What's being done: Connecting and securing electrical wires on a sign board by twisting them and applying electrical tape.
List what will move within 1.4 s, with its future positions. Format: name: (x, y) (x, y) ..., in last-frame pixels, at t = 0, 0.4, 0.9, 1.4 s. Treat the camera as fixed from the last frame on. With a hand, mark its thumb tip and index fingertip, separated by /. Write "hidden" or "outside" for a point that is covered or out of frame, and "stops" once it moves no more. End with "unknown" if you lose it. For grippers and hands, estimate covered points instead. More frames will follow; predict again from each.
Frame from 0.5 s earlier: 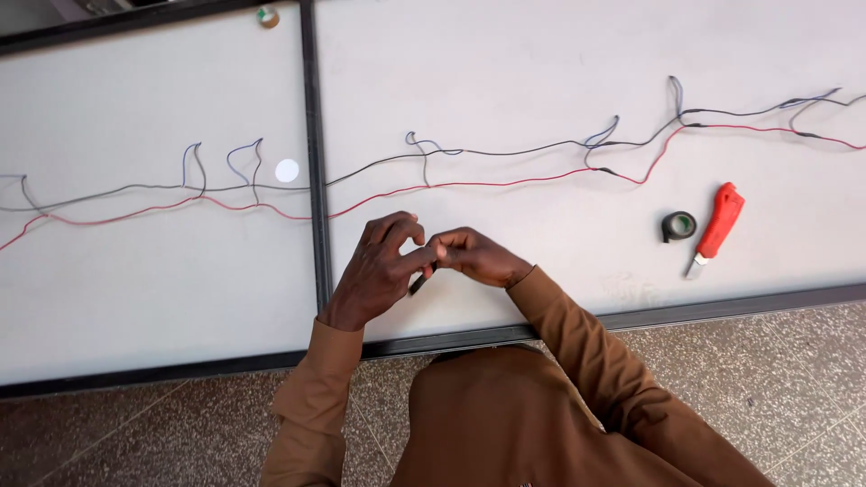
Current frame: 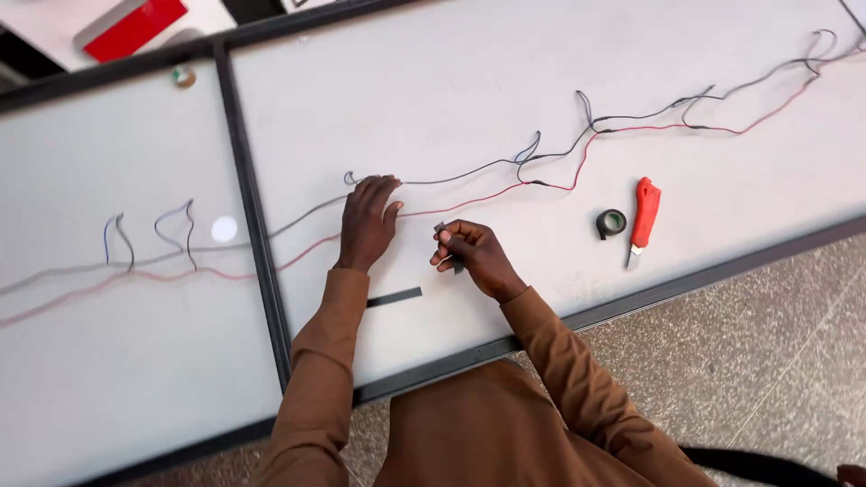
black electrical tape strip: (451, 249) (416, 216) (408, 217) (408, 220)
left hand: (399, 201)/(399, 182) (389, 186)/(399, 176) (385, 186)/(393, 164) (389, 187)/(401, 182)
right hand: (441, 235)/(436, 240) (406, 192)/(404, 196) (395, 183)/(395, 184) (391, 186)/(392, 191)

